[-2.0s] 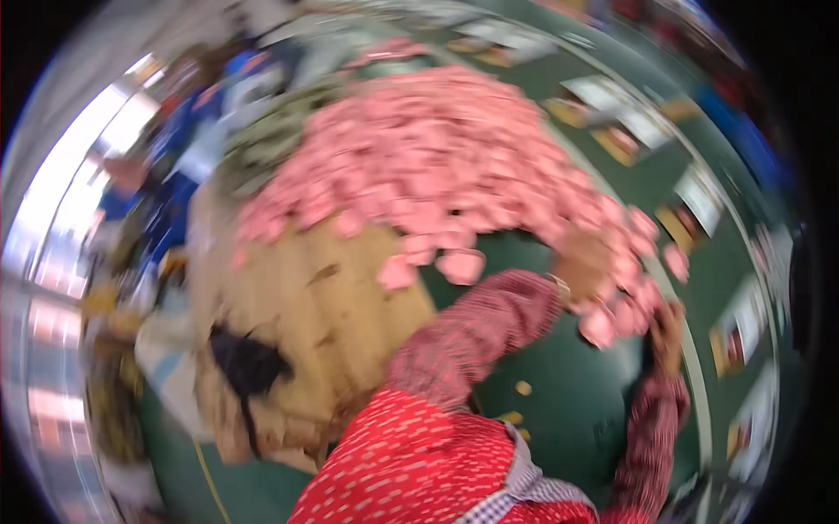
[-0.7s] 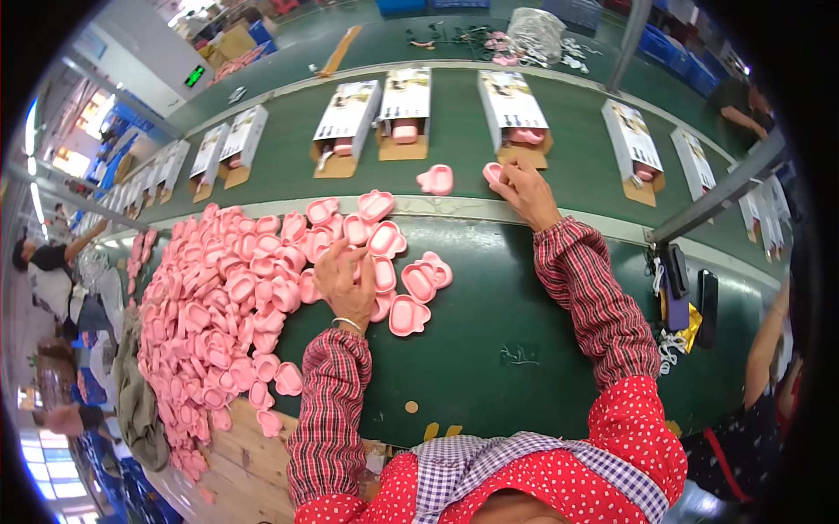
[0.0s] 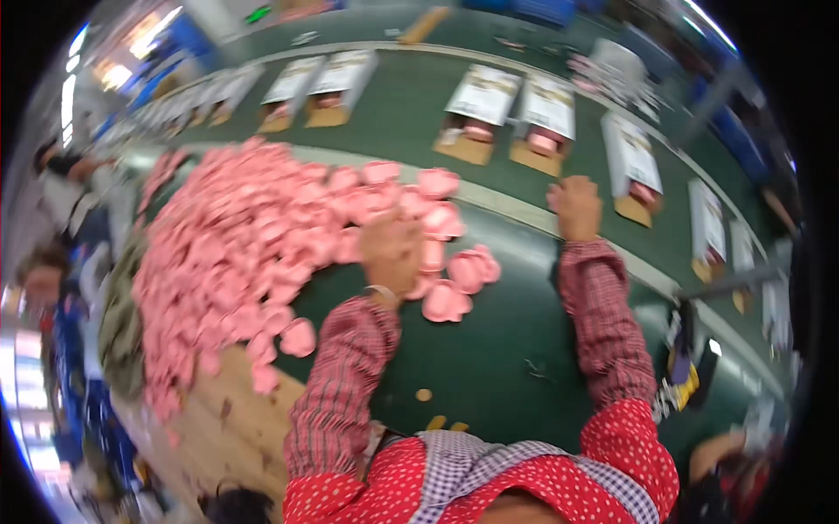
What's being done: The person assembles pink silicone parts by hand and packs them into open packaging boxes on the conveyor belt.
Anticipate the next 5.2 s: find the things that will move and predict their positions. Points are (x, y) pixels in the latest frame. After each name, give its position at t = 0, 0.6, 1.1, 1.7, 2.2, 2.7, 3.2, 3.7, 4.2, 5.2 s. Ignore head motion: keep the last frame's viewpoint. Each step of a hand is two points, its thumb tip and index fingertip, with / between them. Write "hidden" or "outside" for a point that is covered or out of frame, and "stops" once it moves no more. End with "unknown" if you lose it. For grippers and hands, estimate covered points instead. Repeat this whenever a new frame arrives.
pink silicone part: (556, 196) (569, 203) (583, 207) (618, 190) hidden hidden hidden hidden hidden hidden
pink silicone part: (465, 271) (465, 271) (465, 271) (465, 271) (487, 271) (509, 270) (579, 163) hidden hidden hidden
pink silicone part: (484, 263) (484, 263) (484, 263) (484, 263) (484, 263) (484, 263) (447, 299) (460, 280) (473, 261) (452, 176)
pink silicone part: (446, 301) (446, 301) (446, 301) (446, 301) (446, 301) (446, 301) (437, 316) (429, 281) (422, 249) (422, 249)
left hand: (420, 234)/(417, 224) (427, 237)/(422, 231) (416, 237)/(413, 228) (422, 238)/(418, 231) (407, 232)/(402, 224) (413, 252)/(401, 226) (438, 340)/(436, 301) (450, 297)/(447, 266) (410, 270)/(405, 244) (397, 266)/(391, 243)
right hand: (554, 192)/(564, 186) (575, 214)/(578, 202) (577, 211)/(575, 205) (608, 184)/(608, 174) (451, 272)/(455, 258) (507, 295)/(512, 283) (568, 165)/(565, 155) (469, 276)/(461, 260) (482, 286)/(486, 279) (458, 193)/(460, 187)

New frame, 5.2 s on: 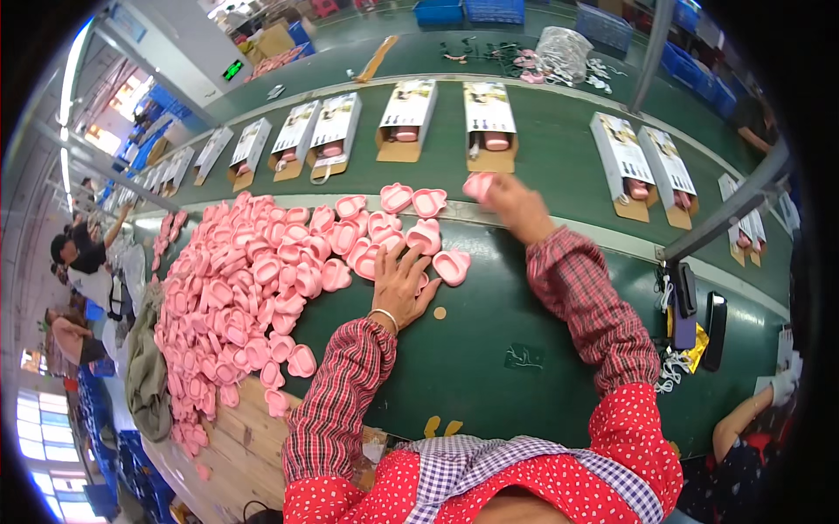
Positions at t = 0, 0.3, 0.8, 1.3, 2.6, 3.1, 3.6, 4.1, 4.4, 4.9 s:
pink silicone part: (480, 187) (528, 144) hidden hidden hidden hidden hidden hidden hidden hidden
pink silicone part: (451, 266) (451, 266) (479, 265) (477, 284) hidden hidden hidden hidden hidden hidden
pink silicone part: (423, 237) (423, 237) (423, 237) (406, 240) (374, 247) (486, 157) hidden hidden hidden hidden
pink silicone part: hidden hidden hidden hidden (366, 237) (368, 229) (356, 241) (449, 186) hidden hidden
pink silicone part: hidden hidden hidden hidden (338, 230) (336, 235) (323, 234) (316, 226) (324, 234) (314, 243)
pink silicone part: (429, 200) (429, 200) (429, 200) (429, 200) (429, 200) (429, 200) (429, 200) (429, 200) (429, 200) (274, 216)
left hand: (438, 282)/(430, 258) (450, 280)/(440, 254) (455, 277)/(449, 257) (418, 280)/(413, 260) (387, 272)/(372, 241) (378, 262)/(374, 233) (362, 262)/(350, 233) (343, 260)/(332, 239) (339, 269)/(334, 250) (293, 225)/(292, 220)
right hand: (492, 201)/(493, 194) (533, 143)/(540, 139) (491, 251)/(485, 241) (507, 289)/(496, 279) (401, 271)/(397, 255) (500, 160)/(505, 157) (364, 251)/(359, 241) (449, 202)/(453, 195) (478, 163)/(481, 156) (324, 262)/(319, 249)

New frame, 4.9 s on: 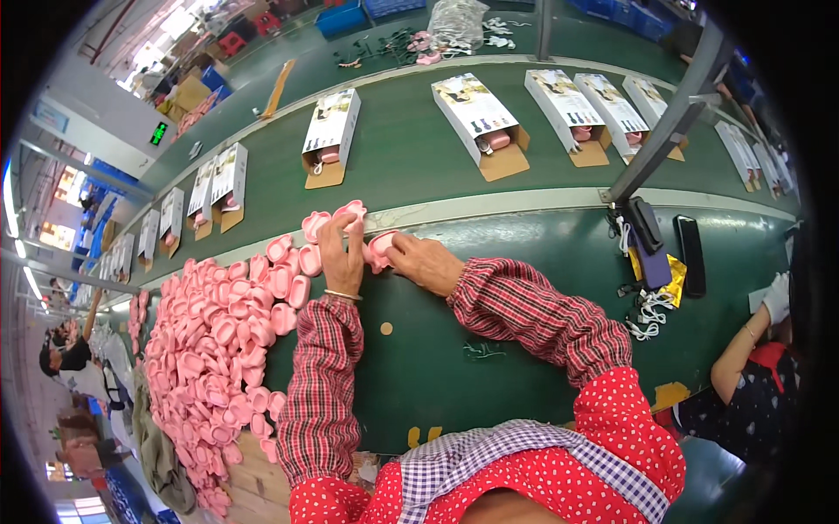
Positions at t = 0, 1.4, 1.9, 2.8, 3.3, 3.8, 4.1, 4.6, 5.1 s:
pink silicone part: (316, 225) (316, 225) (248, 255) (227, 272) (221, 269) hidden hidden hidden hidden
pink silicone part: hidden hidden (263, 282) (285, 264) (272, 186) hidden hidden hidden hidden
pink silicone part: hidden hidden hidden hidden (226, 300) (226, 300) (226, 300) (260, 270) hidden
pink silicone part: hidden hidden hidden hidden hidden (173, 289) (174, 297) (188, 289) (191, 305)
left hand: (357, 228)/(352, 222) (315, 164)/(308, 156) (265, 260)/(255, 253) (233, 282)/(228, 280) (228, 274)/(221, 270) (249, 204)/(238, 196) (196, 285)/(189, 280) (211, 291)/(203, 285) (217, 298)/(212, 296)
right hand: (400, 268)/(393, 254) (379, 226)/(369, 207) (289, 279)/(276, 271) (301, 274)/(305, 264) (265, 246)/(262, 240) (244, 309)/(238, 300) (224, 331)/(208, 314) (237, 289)/(235, 283) (264, 205)/(261, 197)

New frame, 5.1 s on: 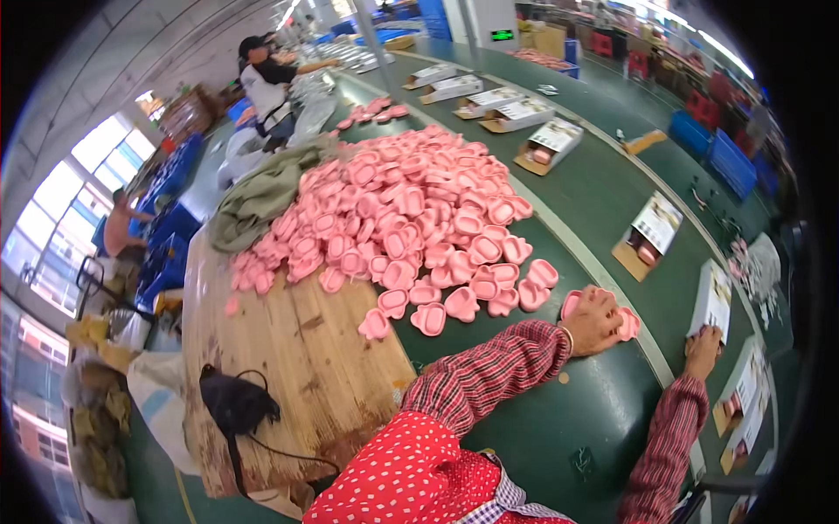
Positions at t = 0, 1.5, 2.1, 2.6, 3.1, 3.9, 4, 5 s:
pink silicone part: hidden (591, 324) (581, 307) (618, 316) (648, 291) hidden hidden hidden
pink silicone part: hidden (580, 304) (563, 316) (561, 314) (564, 317) (567, 334) (561, 328) (553, 283)
left hand: (617, 338)/(614, 324) (570, 317)/(582, 295) (563, 315)/(577, 300) (551, 308)/(574, 295) (558, 313)/(573, 296) (557, 347)/(570, 329) (552, 343)/(567, 323) (542, 293)/(550, 275)
right hand: (699, 337)/(704, 328) (685, 324)/(689, 318) (576, 332)/(581, 321) (607, 328)/(616, 326) (654, 291)/(656, 288) (592, 372)/(598, 366) (589, 366)/(595, 360) (578, 274)/(577, 259)

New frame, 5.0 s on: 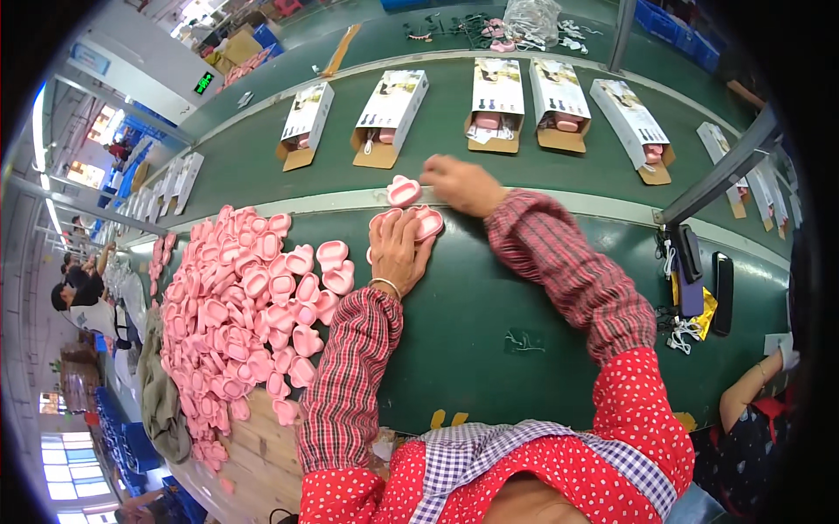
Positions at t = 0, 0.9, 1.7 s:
pink silicone part: (427, 223) (389, 224) hidden
pink silicone part: (402, 191) (409, 220) (401, 227)
left hand: (426, 241)/(416, 220) (399, 237)/(387, 227) (406, 244)/(390, 214)
right hand: (442, 188)/(427, 177) (427, 236)/(421, 224) (413, 233)/(402, 214)

